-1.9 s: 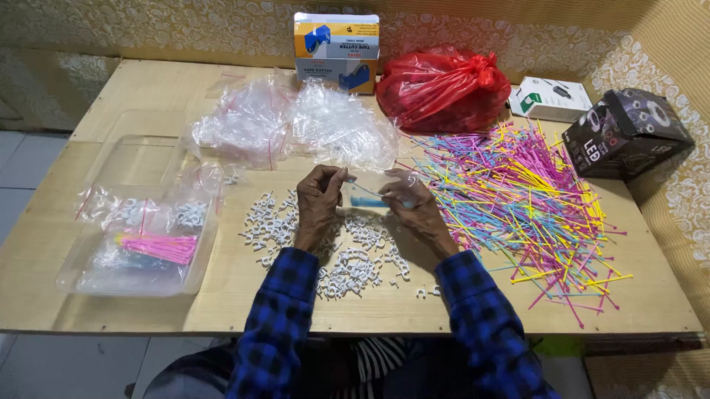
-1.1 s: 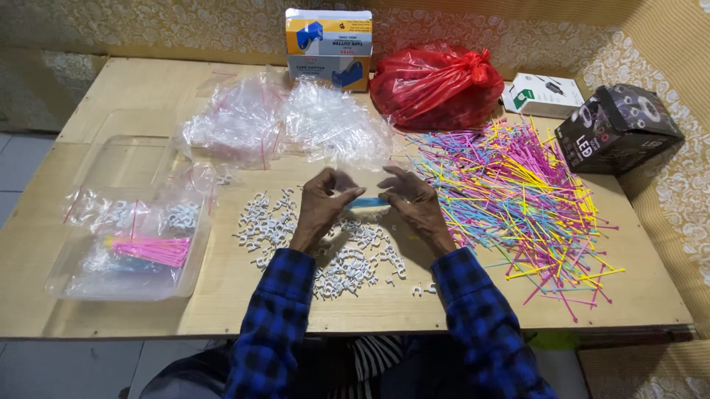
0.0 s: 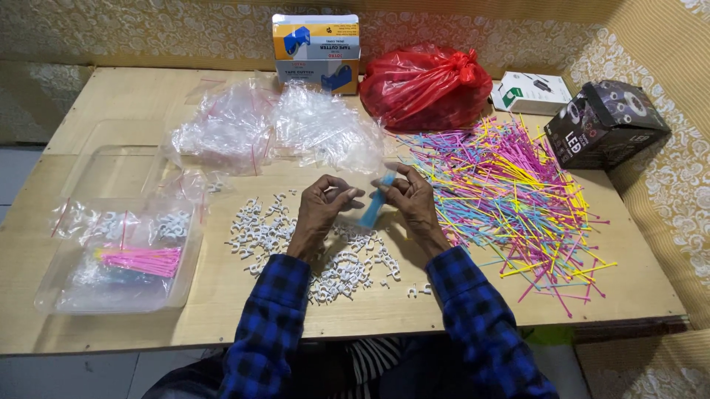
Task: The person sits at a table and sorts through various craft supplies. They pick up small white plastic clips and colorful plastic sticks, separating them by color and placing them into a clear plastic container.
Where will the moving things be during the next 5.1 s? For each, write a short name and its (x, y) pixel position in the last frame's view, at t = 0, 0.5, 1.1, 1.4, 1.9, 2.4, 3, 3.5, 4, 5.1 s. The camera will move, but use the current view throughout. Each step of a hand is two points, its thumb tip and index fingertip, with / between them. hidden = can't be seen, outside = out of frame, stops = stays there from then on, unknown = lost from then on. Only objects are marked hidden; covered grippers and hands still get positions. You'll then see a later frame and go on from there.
clear bag of blue sticks: (365, 199) (367, 200) (360, 194) (361, 196) (358, 195) (358, 190) (211, 220) (171, 243) (162, 251) (154, 259)
left hand: (359, 189)/(350, 186) (355, 185)/(351, 185) (336, 176)/(335, 179) (336, 178)/(335, 181) (331, 180)/(328, 182) (318, 191)/(317, 193) (138, 274)/(134, 280) (98, 290)/(89, 299) (94, 288)/(85, 291) (93, 289)/(87, 280)
right hand: (379, 186)/(385, 162) (394, 174)/(383, 163) (373, 192)/(375, 171) (379, 188)/(379, 174) (370, 204)/(371, 184) (373, 200)/(373, 188) (205, 223)/(208, 200) (177, 234)/(172, 222) (163, 289)/(151, 267) (168, 286)/(157, 253)

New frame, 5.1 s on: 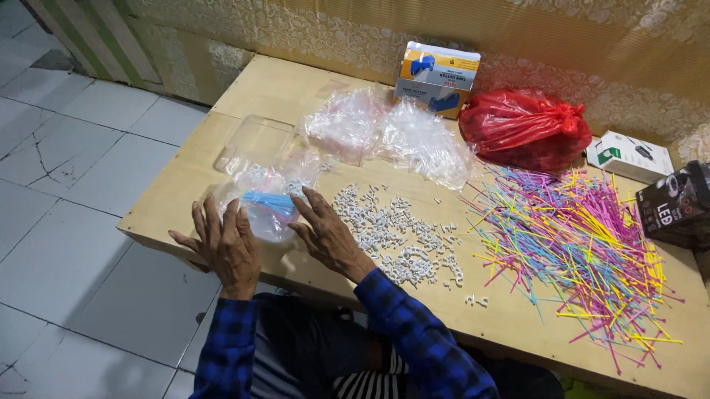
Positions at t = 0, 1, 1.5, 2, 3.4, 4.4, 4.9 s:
small clear zip bag for clips: hidden hidden (405, 157) (411, 163) (398, 168) (404, 181) (400, 180)
left hand: (243, 209)/(237, 202) (366, 195)/(370, 177) (369, 197)/(372, 180) (374, 189)/(372, 183) (384, 156)/(374, 145) (398, 166)/(402, 164) (399, 172)/(394, 167)
right hand: (290, 225)/(289, 197) (390, 173)/(389, 133) (394, 177)/(394, 171) (407, 185)/(408, 168) (412, 171)/(411, 172) (402, 176)/(402, 174) (413, 177)/(406, 174)

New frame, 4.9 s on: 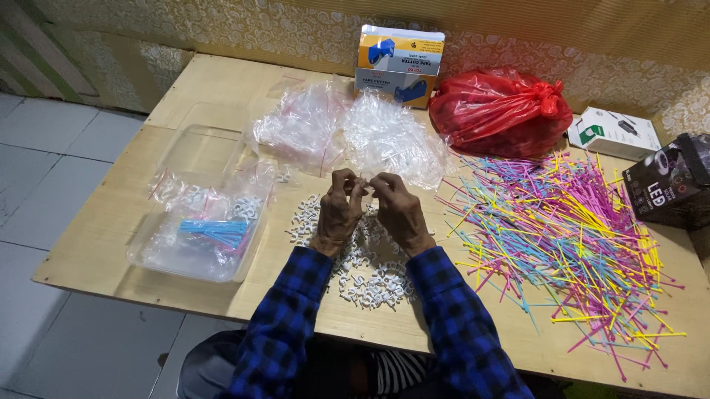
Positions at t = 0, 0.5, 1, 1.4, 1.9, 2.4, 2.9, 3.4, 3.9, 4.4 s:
small clear zip bag for clips: (367, 192) (366, 190) (361, 196) (358, 204) (327, 229) (326, 240) (342, 241) (349, 233) (352, 223) (353, 226)
pinch of white plastic clips: hidden hidden hidden hidden hidden hidden (378, 234) (385, 217) (354, 210) (352, 216)
left hand: (365, 182)/(358, 177) (353, 191)/(370, 177) (338, 198)/(365, 181) (341, 212)/(358, 204) (317, 221)/(314, 220) (319, 238)/(315, 234) (344, 239)/(341, 227) (351, 233)/(348, 207) (355, 230)/(352, 213) (354, 227)/(351, 212)
right hand: (381, 188)/(372, 185) (370, 192)/(369, 190) (365, 198)/(361, 197) (362, 211)/(364, 192) (415, 299)/(412, 246) (374, 259)/(366, 227) (381, 246)/(371, 234) (383, 224)/(382, 211) (354, 212)/(355, 201) (359, 215)/(348, 210)

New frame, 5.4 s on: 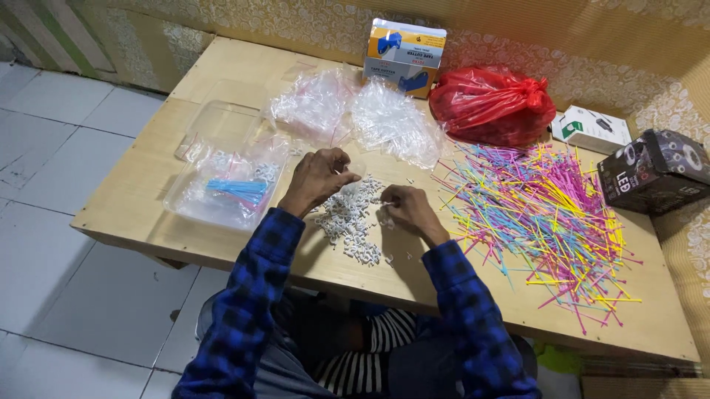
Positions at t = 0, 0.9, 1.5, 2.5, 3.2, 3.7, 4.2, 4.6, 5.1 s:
small clear zip bag for clips: (353, 176) (367, 177) (362, 175) (356, 168) (354, 167) (357, 170) (353, 166) (255, 158) (228, 157)
left hand: (356, 178)/(349, 165) (361, 180)/(355, 167) (360, 182)/(360, 174) (359, 171)/(353, 166) (361, 172)/(354, 161) (355, 165)/(350, 160) (344, 160)/(342, 159) (236, 155)/(212, 143) (207, 156)/(187, 144)
right hand: (385, 208)/(381, 200) (376, 178)/(376, 165) (368, 171)/(363, 166) (360, 170)/(363, 157) (359, 177)/(364, 162) (357, 175)/(363, 159) (362, 170)/(366, 156) (260, 158)/(268, 142) (240, 166)/(234, 145)

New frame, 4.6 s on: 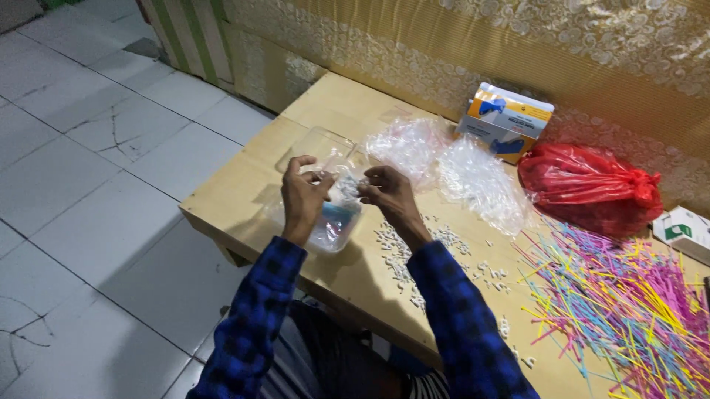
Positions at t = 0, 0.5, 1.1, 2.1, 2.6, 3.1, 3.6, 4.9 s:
small clear zip bag for clips: (346, 183) (318, 176) (312, 173) stops
empty clear zip bag: hidden hidden hidden hidden hidden (455, 190) (472, 211) (498, 231)
left hand: (334, 177)/(316, 161) (303, 170)/(288, 156) (306, 184)/(310, 176) (310, 181)/(311, 176) (391, 210)/(393, 205) (423, 219)/(432, 209) (471, 192)/(456, 199) (496, 225)/(492, 224)
right hand: (357, 185)/(365, 172) (331, 187)/(331, 167) (322, 188)/(321, 180) (330, 173)/(329, 168) (411, 191)/(415, 180) (442, 204)/(444, 195) (487, 218)/(495, 217) (511, 227)/(521, 227)

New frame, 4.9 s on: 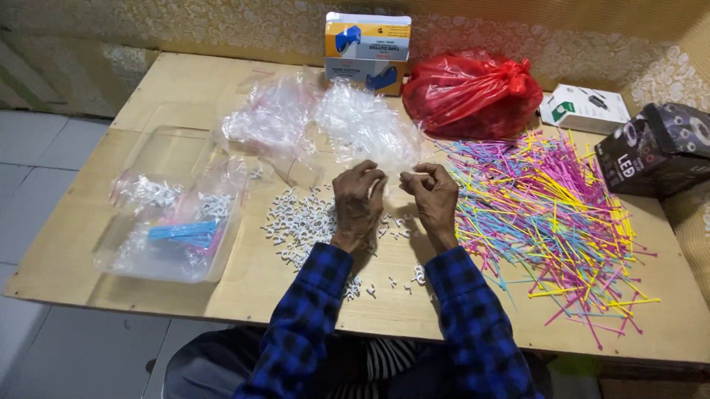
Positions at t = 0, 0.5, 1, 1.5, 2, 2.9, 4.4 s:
empty clear zip bag: (393, 182) (400, 182) (388, 188) (391, 189) (405, 204) (432, 215) (421, 206)
left hand: (388, 176)/(383, 177) (394, 178)/(392, 181) (388, 176)/(386, 177) (399, 194)/(392, 176) (395, 201)/(403, 190) (433, 205)/(431, 209) (415, 194)/(413, 201)
right hand: (403, 173)/(414, 169) (408, 172)/(411, 169) (387, 190)/(387, 185) (400, 202)/(400, 159) (408, 212)/(406, 194) (540, 201)/(542, 197) (500, 205)/(502, 202)

